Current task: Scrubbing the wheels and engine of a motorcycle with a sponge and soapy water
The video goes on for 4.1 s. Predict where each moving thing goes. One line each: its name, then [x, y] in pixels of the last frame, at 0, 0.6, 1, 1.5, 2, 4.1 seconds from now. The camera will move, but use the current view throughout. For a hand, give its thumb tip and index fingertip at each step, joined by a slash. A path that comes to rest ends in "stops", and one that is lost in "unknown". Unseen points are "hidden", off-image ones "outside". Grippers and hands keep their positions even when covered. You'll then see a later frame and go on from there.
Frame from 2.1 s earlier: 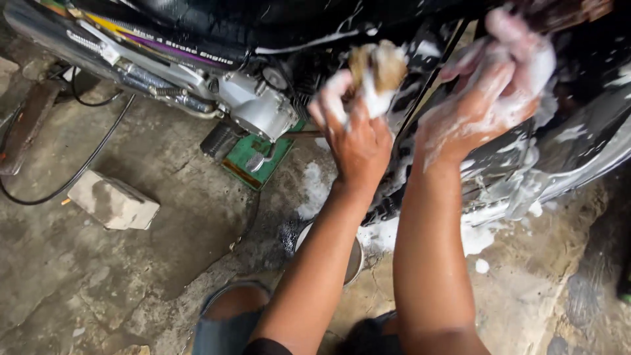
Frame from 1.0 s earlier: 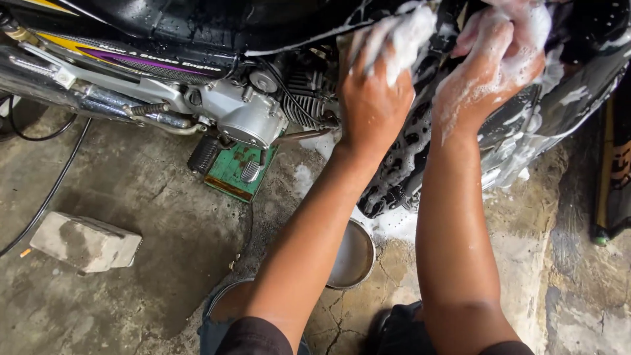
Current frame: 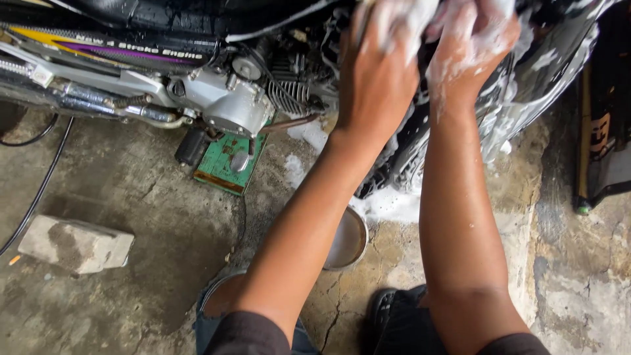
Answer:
yellow-brown sponge: [399, 10] [372, 41] [358, 58] [344, 68] [380, 97] [347, 79]
left hand: [409, 44]/[406, 29] [394, 19]/[388, 8] [371, 83]/[367, 64] [359, 82]/[353, 66] [385, 109]/[373, 82] [338, 91]/[331, 74]
right hand: [463, 0]/outside outside outside outside/[488, 8] outside/[490, 16] unknown

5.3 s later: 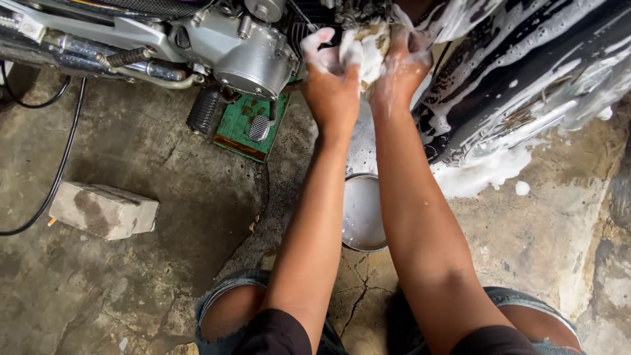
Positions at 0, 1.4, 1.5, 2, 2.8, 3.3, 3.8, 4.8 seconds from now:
yellow-brown sponge: [367, 51] [335, 60] [355, 58] [333, 65] [360, 53] [371, 70] [337, 62] [374, 161]
round metal bowl: [366, 212] [366, 212] [366, 212] [366, 212] [366, 212] [366, 212] [366, 212] [382, 210]
left hand: [345, 54]/[323, 32] [307, 66]/[300, 53] [331, 62]/[322, 48] [312, 66]/[303, 52] [347, 85]/[339, 74] [358, 107]/[361, 108] [315, 86]/[318, 78] [366, 184]/[364, 181]
right hand: [397, 27]/[391, 26] [354, 50]/[356, 56] [379, 42]/[377, 47] [353, 56]/[354, 52] [374, 49]/[395, 34] [389, 59]/[387, 61] [357, 68]/[365, 69] [370, 144]/[376, 148]

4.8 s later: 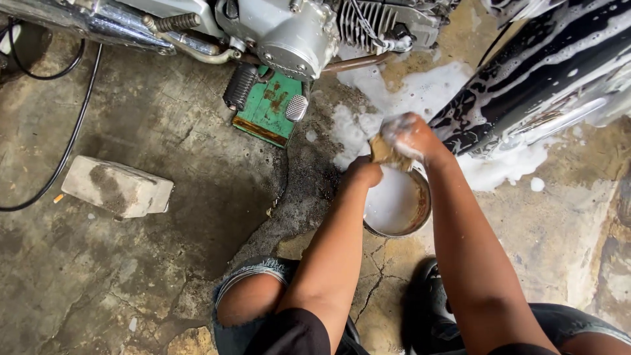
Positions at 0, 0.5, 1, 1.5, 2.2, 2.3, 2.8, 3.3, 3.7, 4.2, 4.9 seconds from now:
yellow-brown sponge: [389, 151] [365, 188] [336, 183] [342, 19] outside [335, 7] [344, 6] [334, 29] [377, 21] [360, 30] [338, 15]
round metal bowl: [393, 200] [373, 182] [342, 173] [345, 158] stops
left hand: [378, 175]/[374, 172] [343, 164]/[346, 166] [312, 164]/[312, 153] [302, 104]/[294, 86] [289, 55]/[292, 34] [287, 50]/[292, 33] [301, 35]/[307, 17] [298, 35]/[306, 24] [310, 42]/[316, 32] [314, 43]/[321, 37] [302, 42]/[313, 36]
right hand: [387, 133]/[392, 137] [371, 183]/[376, 184] [345, 179]/[347, 177] [363, 9]/[370, 13] [334, 13]/[343, 18] [332, 30]/[347, 27] [351, 32]/[347, 36] [328, 57]/[337, 41] [370, 31]/[382, 19] [347, 37]/[349, 39] [326, 31]/[331, 10]

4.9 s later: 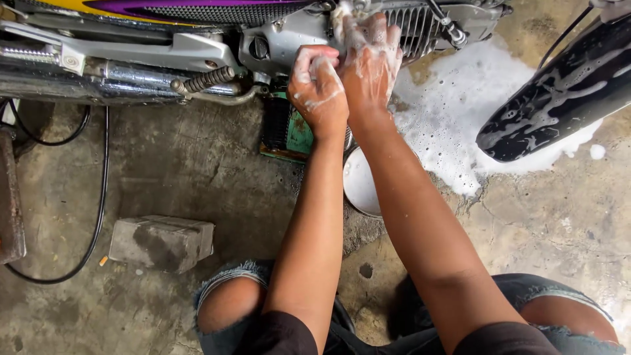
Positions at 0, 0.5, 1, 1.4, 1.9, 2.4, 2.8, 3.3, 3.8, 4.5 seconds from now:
yellow-brown sponge: [355, 25] [359, 28] [323, 32] [346, 32] [332, 34] [342, 47] [333, 30] [348, 26] [331, 32] [328, 38]
left hand: [321, 67]/[334, 58] [311, 67]/[327, 57] [281, 70]/[289, 56] [279, 65]/[291, 50] [274, 69]/[285, 57] [272, 63]/[280, 48] [267, 65]/[274, 53] [262, 55]/[276, 45] [263, 62]/[270, 49] [295, 53]/[300, 29]
right hand: [343, 44]/[346, 19] [350, 59]/[356, 24] [301, 56]/[303, 18] [324, 55]/[324, 22] [320, 59]/[306, 27] [334, 80]/[336, 52] [314, 70]/[321, 33] [331, 70]/[336, 32] [310, 48]/[310, 13] [303, 47]/[323, 21]

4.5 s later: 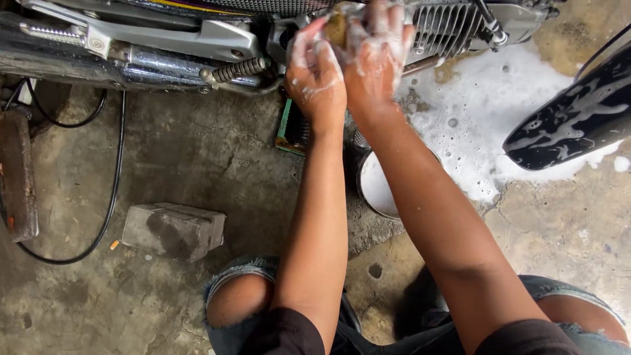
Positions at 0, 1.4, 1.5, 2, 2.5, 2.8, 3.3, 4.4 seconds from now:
yellow-brown sponge: [350, 30] [403, 63] [405, 60] [398, 43] [374, 31] [378, 25] [420, 33] [391, 32]
left hand: [317, 45]/[322, 20] [319, 43]/[334, 34] [320, 45]/[337, 35] [313, 37]/[328, 29] [310, 40]/[325, 32] [309, 40]/[326, 35] [311, 41]/[326, 37] [305, 37]/[320, 37]
right hand: [324, 39]/[345, 12] [396, 70]/[405, 56] [397, 61]/[411, 52] [399, 47]/[403, 37] [355, 57]/[372, 22] [351, 47]/[373, 21] [426, 36]/[407, 45] [392, 46]/[399, 34]

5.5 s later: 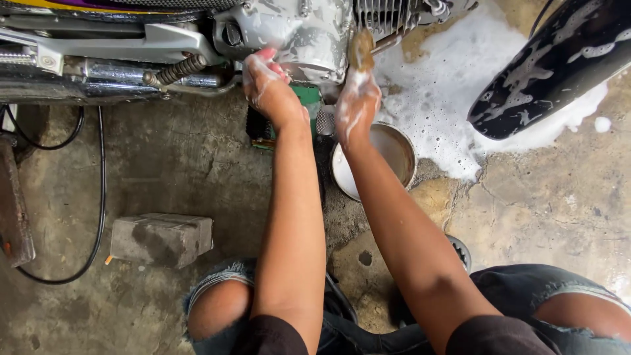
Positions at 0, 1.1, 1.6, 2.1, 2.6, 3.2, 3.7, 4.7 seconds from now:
yellow-brown sponge: [362, 51] [372, 60] [387, 51] [368, 168] [393, 109] [490, 1] [470, 14] [393, 26]
left hand: [252, 59]/[273, 49] [259, 65]/[278, 56] [266, 65]/[285, 59] [310, 63]/[311, 55] [348, 46]/[350, 37] [343, 46]/[345, 32] [341, 53]/[345, 38] [349, 78]/[354, 77]
right hand: [355, 77]/[349, 64] [380, 54]/[383, 43] [393, 53]/[393, 48] [361, 153]/[363, 153] [394, 97]/[391, 106] [479, 1]/outside [465, 17]/[463, 14] [384, 37]/[387, 28]

